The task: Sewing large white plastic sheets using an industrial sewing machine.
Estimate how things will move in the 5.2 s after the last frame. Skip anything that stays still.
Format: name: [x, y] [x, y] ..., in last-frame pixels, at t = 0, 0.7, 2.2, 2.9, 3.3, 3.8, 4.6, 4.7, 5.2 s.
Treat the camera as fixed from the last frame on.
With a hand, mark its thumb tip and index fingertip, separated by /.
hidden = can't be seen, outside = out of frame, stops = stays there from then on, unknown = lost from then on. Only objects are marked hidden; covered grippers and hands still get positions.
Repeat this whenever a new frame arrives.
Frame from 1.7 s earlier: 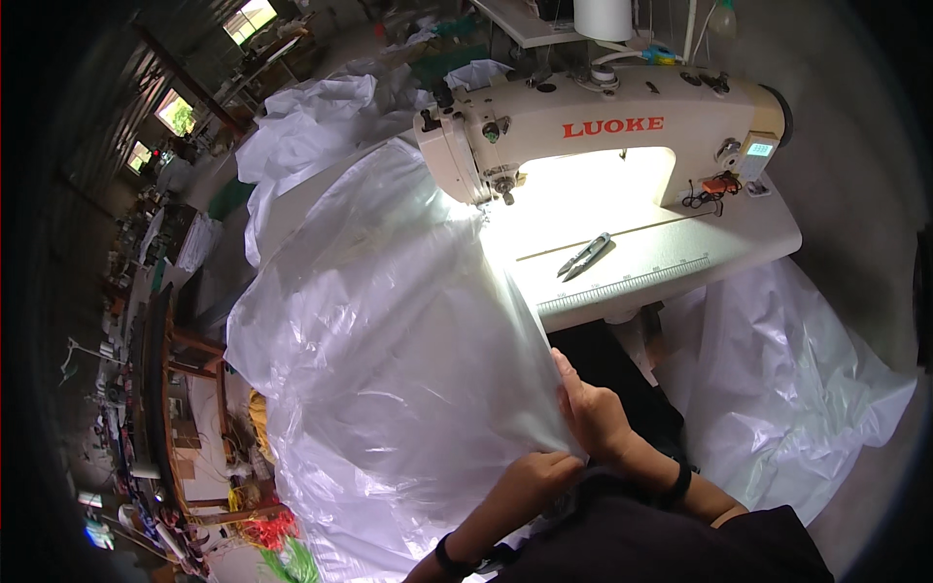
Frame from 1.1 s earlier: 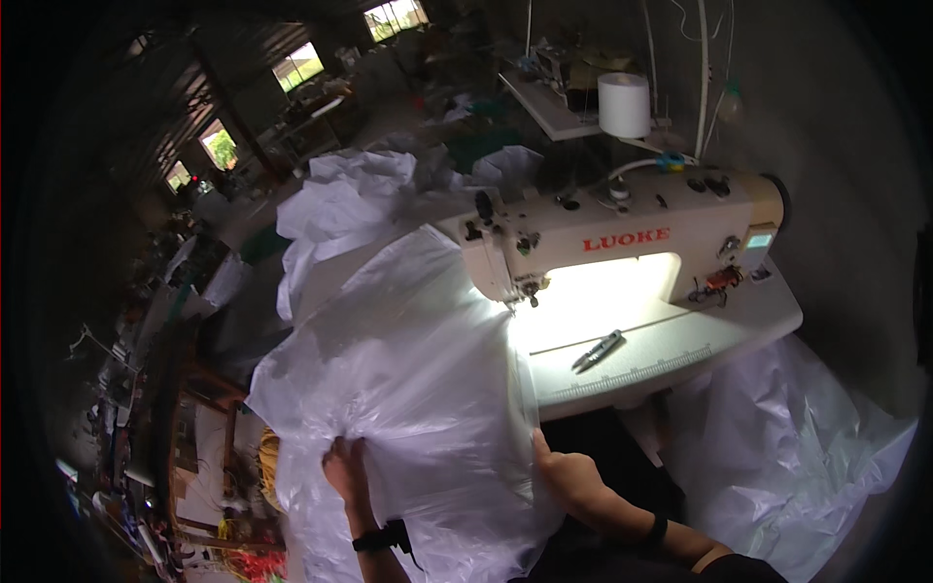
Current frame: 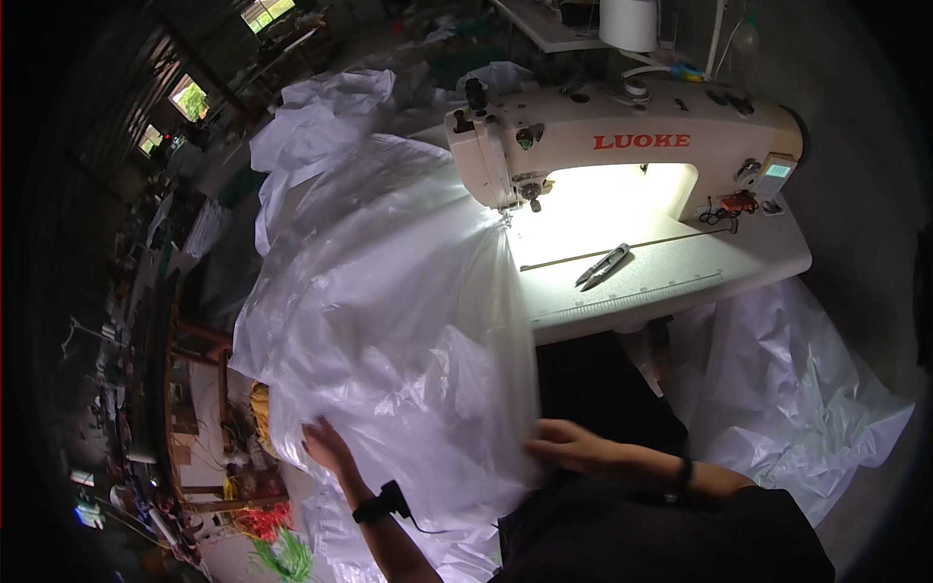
large white plastic sheet with clear liner: [394, 343] [393, 346] [354, 318] [340, 337] [340, 338] [334, 358] [289, 458] [286, 451] [250, 452]
metal thread snips: [604, 267] [604, 267] [604, 267] [591, 275] [546, 254] [531, 242] hidden hidden hidden
left hand: [322, 414]/[300, 423] [210, 421]/[196, 410] [451, 258]/[459, 236] [433, 301]/[426, 289] [425, 313]/[421, 312] [420, 325]/[416, 319] [452, 431]/[444, 422] [436, 477]/[433, 470] [357, 476]/[356, 463]
right hand: [528, 447]/[517, 448] [579, 403]/[571, 358] [488, 280]/[495, 245] [582, 282]/[574, 264] [552, 261]/[559, 257] [542, 247]/[544, 241] [141, 320]/[138, 334] [136, 240]/[129, 256] [151, 168]/[159, 161]

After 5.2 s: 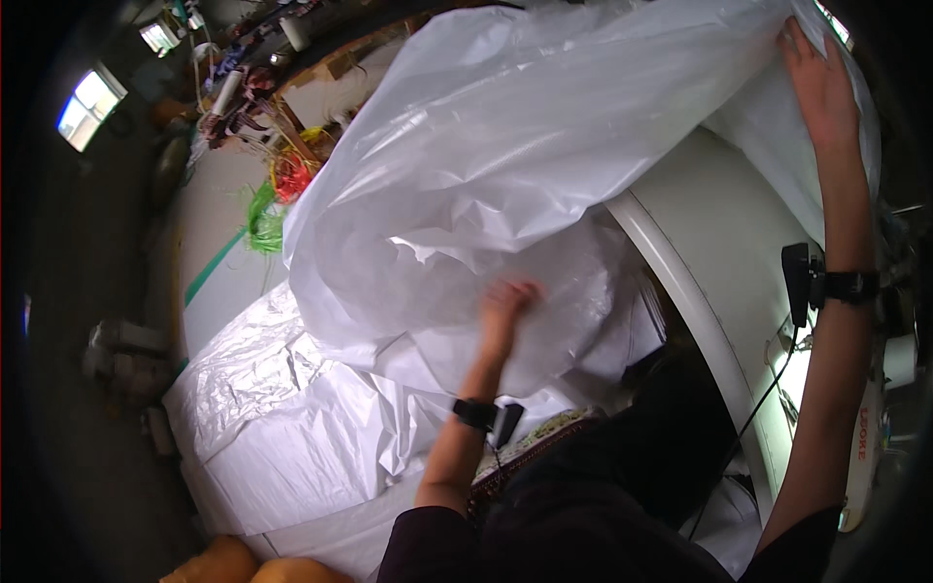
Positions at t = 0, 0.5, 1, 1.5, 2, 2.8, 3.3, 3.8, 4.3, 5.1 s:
large white plastic sheet with clear liner: [503, 168] [533, 201] [380, 266] [493, 328] [406, 93] [590, 223] [516, 259] [690, 221] [617, 253] [606, 251]
left hand: [493, 291]/[504, 282] [409, 381]/[416, 376] [108, 349]/[113, 352] unknown

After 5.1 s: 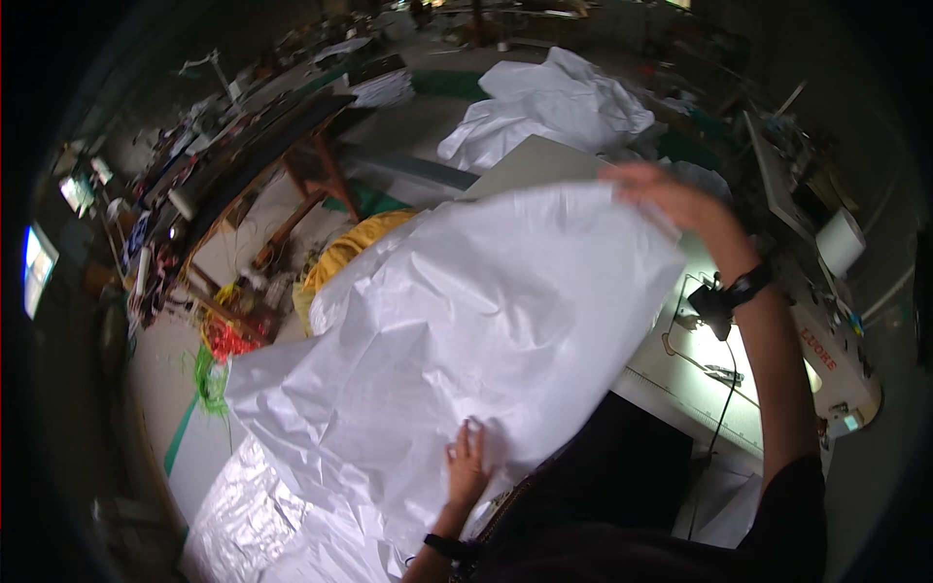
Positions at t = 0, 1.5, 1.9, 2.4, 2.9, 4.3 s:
large white plastic sheet with clear liner: [466, 335] [369, 290] [379, 286] [369, 292] [370, 294] [453, 287]
left hand: [497, 466]/[483, 429] [399, 375]/[353, 347] [402, 362]/[372, 342] [353, 374]/[335, 349] [318, 352]/[317, 340] [508, 392]/[501, 383]
right hand: [616, 194]/[603, 182] outside outside outside outside outside

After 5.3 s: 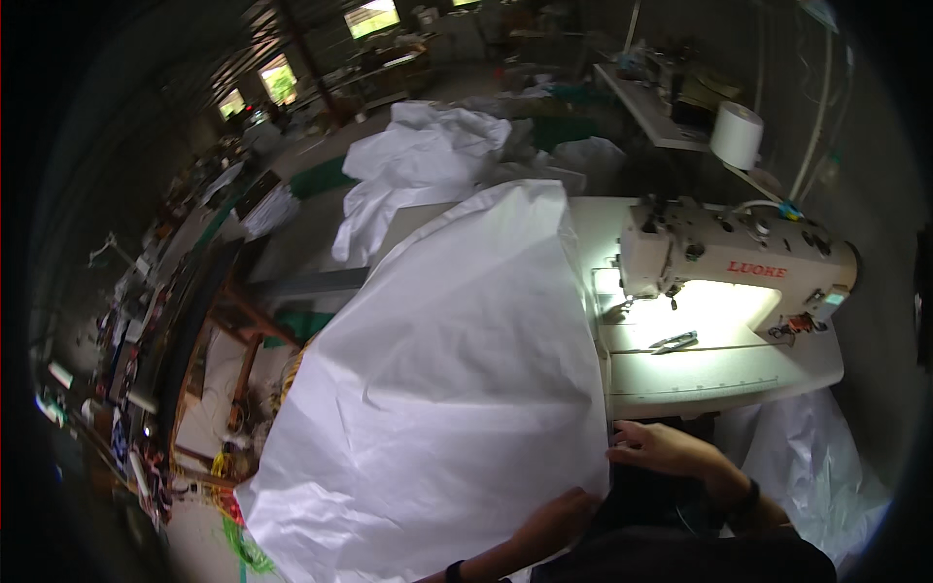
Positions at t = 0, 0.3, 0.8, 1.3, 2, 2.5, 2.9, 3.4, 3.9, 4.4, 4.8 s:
large white plastic sheet with clear liner: [445, 401] [459, 388] [503, 389] [534, 397] [465, 403] [358, 409] [197, 498] [367, 374] [390, 380] [378, 435] [428, 421]
white woven plastic sheet: [809, 466] [809, 466] [809, 466] [809, 466] [801, 500] hidden [635, 330] [557, 299] [549, 396] [525, 372] [575, 433]
left hand: [586, 524]/[595, 508] [549, 362]/[557, 329] [536, 280]/[527, 251] [526, 348]/[520, 309] [446, 349]/[417, 338] [246, 361]/[221, 352] [98, 407]/[87, 396] [386, 262]/[371, 257] [378, 284]/[369, 278] [331, 350]/[334, 332] [532, 337]/[518, 310]
right hand: [613, 457]/[617, 435] [605, 466]/[593, 471] [612, 498]/[605, 475] [743, 475]/[766, 445] [828, 499]/[827, 494] [905, 401]/[904, 372] [314, 357]/[305, 341] [516, 362]/[502, 345] [470, 538]/[466, 538] [534, 501]/[510, 465] [550, 535]/[540, 522]

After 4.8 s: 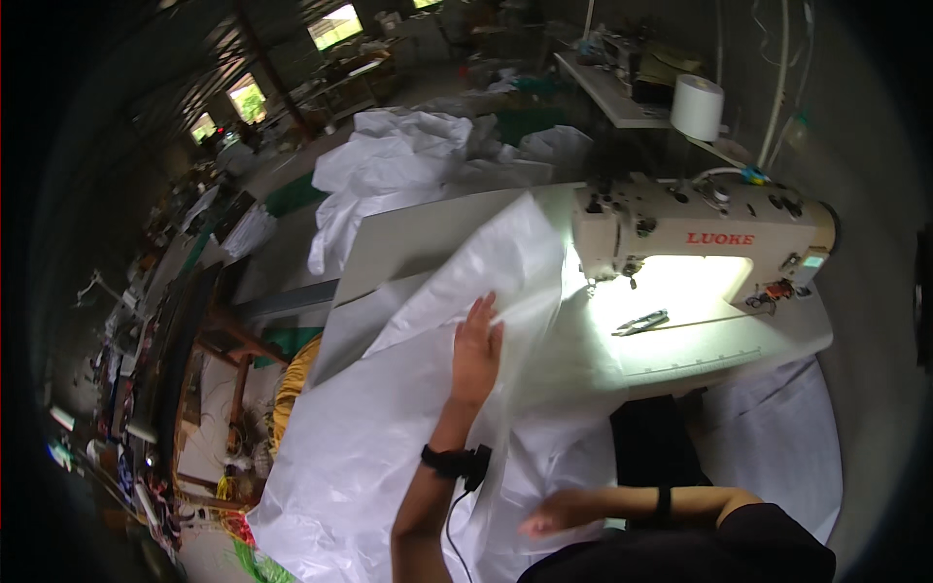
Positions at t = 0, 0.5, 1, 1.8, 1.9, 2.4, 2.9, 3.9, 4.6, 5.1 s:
large white plastic sheet with clear liner: [401, 423] [437, 454] [416, 477] [483, 417] [494, 436] [514, 449] [511, 462] [506, 457] [488, 451] [488, 441]
white woven plastic sheet: [554, 423] [412, 319] [501, 300] [501, 300] [493, 292] [534, 321] [573, 311] [561, 319] [525, 308] [512, 313]
left hand: [495, 331]/[479, 305] [454, 385]/[445, 357] [361, 357]/[335, 347] [517, 305]/[507, 303] [527, 327]/[516, 325] [550, 336]/[551, 324] [576, 339]/[581, 326] [583, 336]/[592, 327] [583, 360]/[579, 329] [595, 339]/[586, 305]
right hand: [539, 527]/[529, 514] [575, 455]/[566, 426] [499, 437]/[508, 385] [583, 442]/[578, 436] [594, 475]/[588, 472] [597, 438]/[595, 452] [607, 438]/[615, 404] [603, 412]/[607, 398] [597, 416]/[594, 378] [602, 381]/[601, 349]

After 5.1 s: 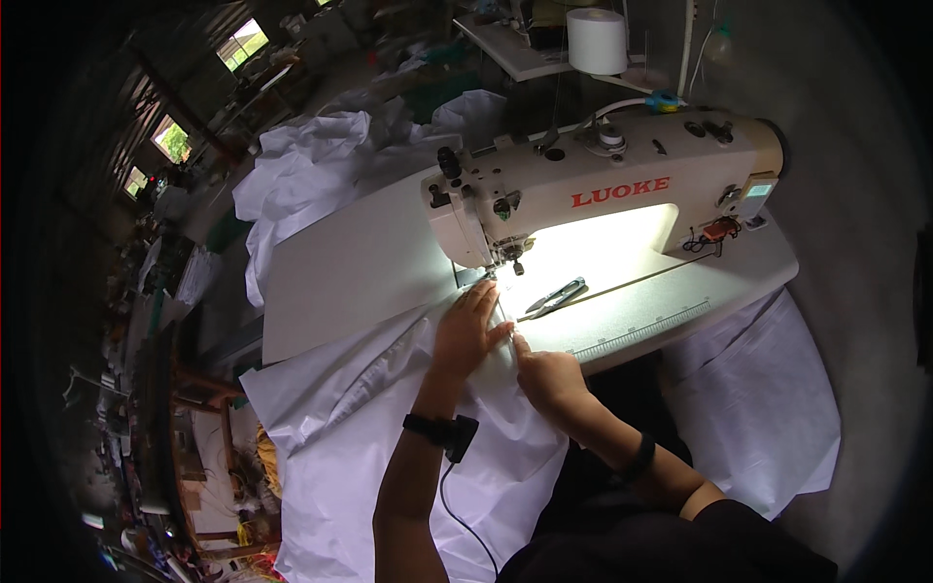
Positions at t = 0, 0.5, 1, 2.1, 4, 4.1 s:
large white plastic sheet with clear liner: [423, 452] [422, 446] [411, 442] [423, 451] [420, 494] [424, 496]
white woven plastic sheet: [306, 386] [307, 382] [301, 380] [312, 387] [306, 421] [310, 421]
left hand: [510, 324]/[494, 289] [506, 322]/[499, 298] [505, 318]/[502, 295] [528, 408]/[515, 386] [514, 568]/[521, 558] [522, 567]/[530, 557]
right hand: [528, 367]/[521, 332] [523, 352]/[519, 326] [530, 249]/[539, 266] [561, 415]/[562, 404] [576, 551]/[576, 542] [577, 553]/[577, 545]

